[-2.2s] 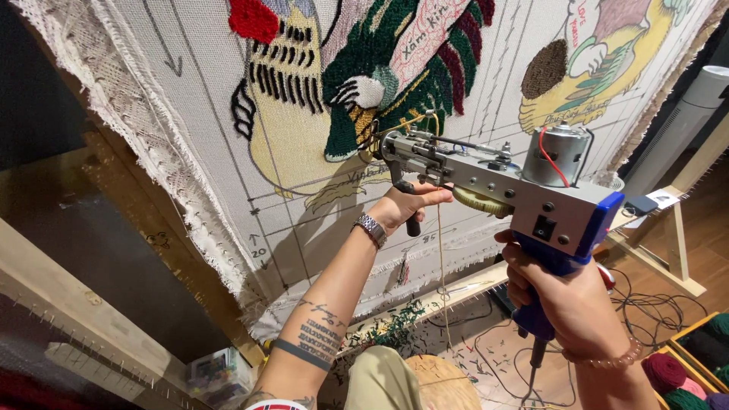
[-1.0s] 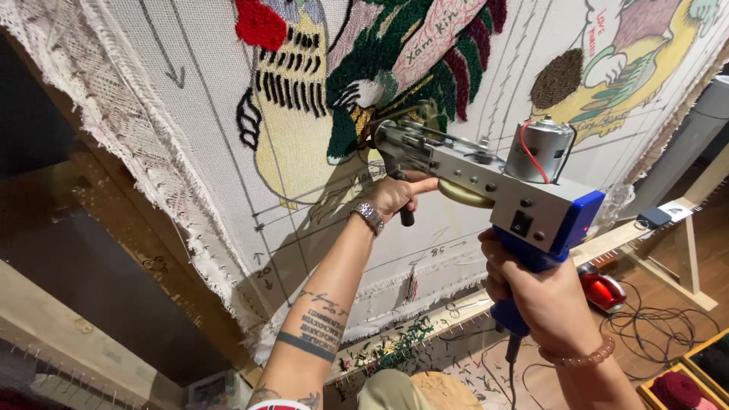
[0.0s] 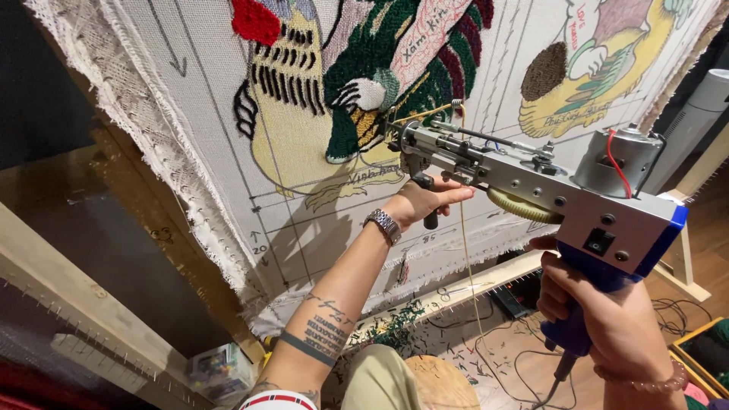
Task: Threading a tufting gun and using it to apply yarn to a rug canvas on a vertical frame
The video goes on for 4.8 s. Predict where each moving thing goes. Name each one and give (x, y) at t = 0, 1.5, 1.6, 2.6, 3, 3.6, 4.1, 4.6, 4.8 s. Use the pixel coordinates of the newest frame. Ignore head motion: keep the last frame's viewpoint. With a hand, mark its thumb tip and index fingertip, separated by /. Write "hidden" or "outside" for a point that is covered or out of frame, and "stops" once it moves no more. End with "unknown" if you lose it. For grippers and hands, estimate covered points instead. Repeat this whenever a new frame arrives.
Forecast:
silver and blue tufting gun: (567, 202) (483, 179) (475, 178) (507, 180) (557, 198) (605, 220) (642, 272) (500, 313) (488, 320)
yellow yarn strand: (467, 253) (435, 235) (429, 233) (466, 236) (483, 237) (509, 253) (538, 290) hidden hidden
left hand: (473, 193)/(470, 192) (428, 176)/(413, 180) (421, 176)/(410, 184) (435, 176)/(438, 179) (464, 185)/(469, 189) (490, 201)/(503, 203) (529, 244)/(531, 243) (427, 311)/(423, 320) (413, 319)/(411, 331)
right hand: (544, 266)/(526, 244) (463, 228)/(460, 218) (456, 227)/(454, 219) (482, 230)/(475, 215) (533, 257)/(518, 235) (588, 284)/(581, 280) (621, 335)/(617, 327) (527, 369)/(530, 367) (560, 375)/(507, 354)

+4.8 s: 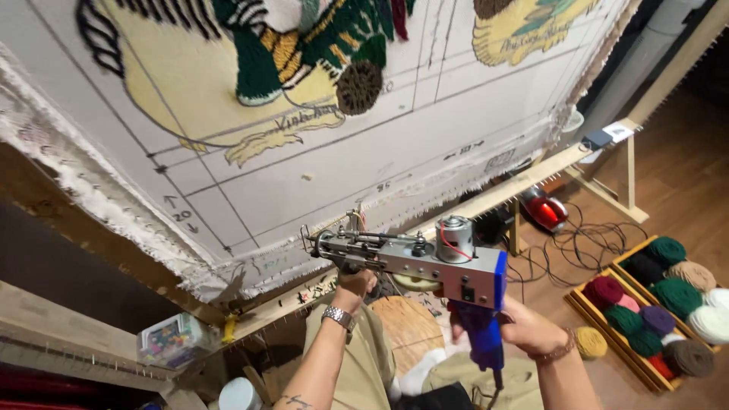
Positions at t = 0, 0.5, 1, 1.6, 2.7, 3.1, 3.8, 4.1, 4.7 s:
silver and blue tufting gun: (440, 268) (428, 275) (381, 254) (394, 257) (426, 263) (435, 256) (447, 256) (451, 257) (455, 242)
yellow yarn strand: hidden hidden (587, 343) (566, 164) hidden hidden (374, 305) (375, 307) (377, 285)
left hand: (370, 271)/(367, 283) (364, 277)/(369, 291) (347, 273)/(342, 283) (349, 274)/(344, 291) (348, 272)/(352, 281) (358, 274)/(357, 277) (378, 270)/(374, 273) (379, 271)/(375, 273) (376, 244)/(372, 243)
right hand: (501, 325)/(452, 305) (440, 296)/(441, 282) (724, 365)/(723, 376) (595, 102)/(558, 95) (443, 299)/(446, 296) (434, 283)/(447, 296) (447, 286)/(457, 296) (450, 287)/(461, 296) (457, 285)/(461, 293)

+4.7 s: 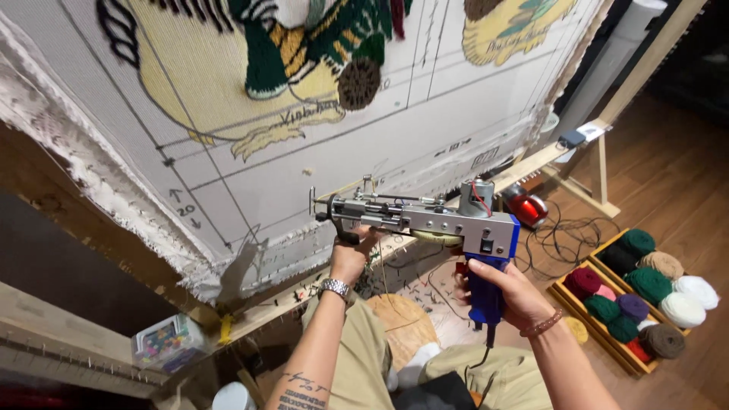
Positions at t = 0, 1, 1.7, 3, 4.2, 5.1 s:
silver and blue tufting gun: (458, 227) (506, 111) (477, 109) (401, 108) (498, 123) (470, 122)
yellow yarn strand: (383, 273) (389, 186) (380, 187) (357, 167) (390, 177) (375, 187)
left hand: (380, 234)/(376, 234) (397, 121)/(380, 107) (384, 121)/(363, 110) (348, 109)/(334, 101) (394, 121)/(398, 118) (382, 135)/(384, 134)
right hand: (465, 263)/(468, 270) (484, 172)/(493, 168) (457, 167)/(459, 155) (375, 153)/(383, 171) (474, 182)/(464, 163) (449, 178)/(441, 161)

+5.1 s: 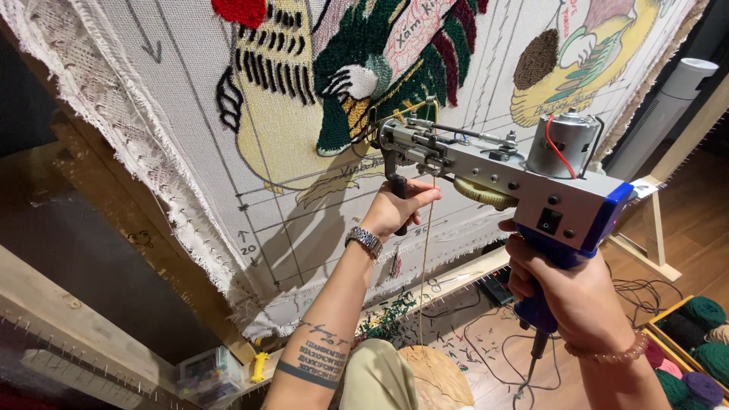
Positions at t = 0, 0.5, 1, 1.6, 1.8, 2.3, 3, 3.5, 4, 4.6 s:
silver and blue tufting gun: (530, 190) (522, 189) (467, 173) (467, 162) (475, 166) (478, 164) (507, 177) (567, 189) (529, 180) (524, 182)
yellow yarn strand: (427, 241) (424, 240) (407, 227) (407, 213) (408, 213) (411, 214) (427, 228) (454, 233) (436, 233) (434, 237)
left hand: (438, 193)/(438, 192) (437, 192)/(437, 184) (415, 171)/(412, 168) (409, 158)/(409, 151) (416, 162)/(415, 155) (417, 160)/(416, 156) (432, 168)/(430, 167) (461, 185)/(459, 178) (443, 181)/(443, 180) (441, 188)/(439, 186)
right hand: (513, 246)/(503, 227) (507, 243)/(496, 224) (451, 218)/(452, 216) (446, 208)/(447, 200) (455, 211)/(452, 196) (464, 219)/(457, 204) (490, 228)/(484, 208) (548, 253)/(531, 231) (517, 240)/(504, 220) (508, 236)/(498, 222)

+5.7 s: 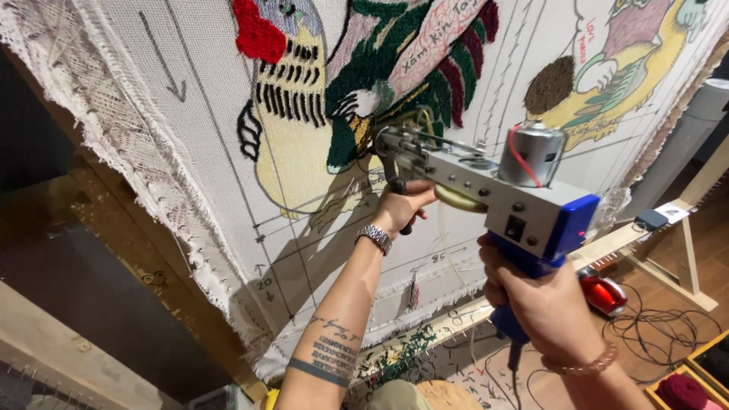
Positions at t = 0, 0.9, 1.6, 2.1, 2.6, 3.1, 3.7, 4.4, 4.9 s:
silver and blue tufting gun: (503, 198) (604, 236) (582, 235) (560, 219) (506, 199) (516, 192) (612, 230) (648, 270) (656, 283)
yellow yarn strand: (447, 256) (491, 281) (477, 290) (466, 283) (442, 261) (446, 255) (480, 281) (529, 294) (529, 294)
left hand: (440, 191)/(439, 186) (490, 214)/(484, 212) (482, 223)/(479, 221) (471, 222)/(468, 215) (445, 198)/(439, 190) (449, 189)/(447, 184) (494, 217)/(489, 213) (442, 198)/(418, 195) (390, 149)/(386, 144)
right hand: (491, 260)/(488, 242) (592, 308)/(573, 285) (577, 308)/(555, 283) (550, 289)/(534, 269) (493, 259)/(491, 240) (500, 255)/(490, 238) (597, 305)/(574, 277) (624, 335)/(608, 321) (630, 348)/(612, 321)

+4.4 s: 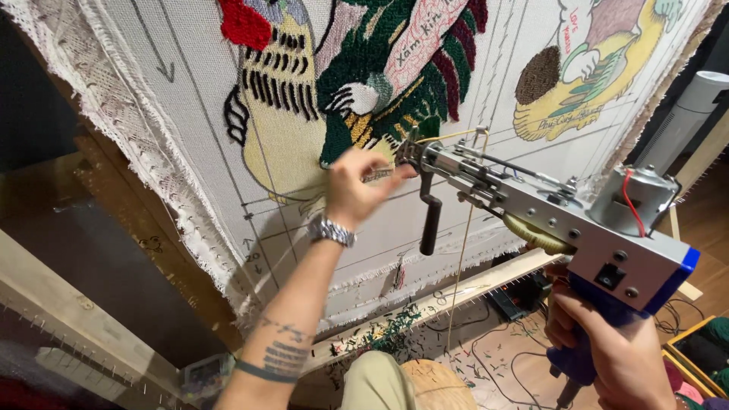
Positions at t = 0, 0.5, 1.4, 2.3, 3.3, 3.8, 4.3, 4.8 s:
silver and blue tufting gun: (581, 233) (589, 246) (548, 201) (492, 187) (484, 187) (551, 210) (527, 203) (509, 195)
yellow yarn strand: (464, 251) (464, 251) (434, 247) (416, 236) (427, 244) (434, 248) (426, 252) (421, 244)
left hand: (409, 173)/(390, 172) (365, 128)/(363, 125) (452, 195)/(451, 193) (429, 180)/(431, 179) (424, 174)/(426, 173) (455, 197)/(460, 204) (442, 198)/(448, 197) (431, 190)/(437, 190)
right hand: (557, 290)/(547, 279) (564, 302)/(553, 281) (525, 257)/(518, 247) (467, 237)/(468, 222) (459, 234)/(455, 221) (524, 267)/(516, 254) (500, 259)/(489, 242) (484, 252)/(475, 237)

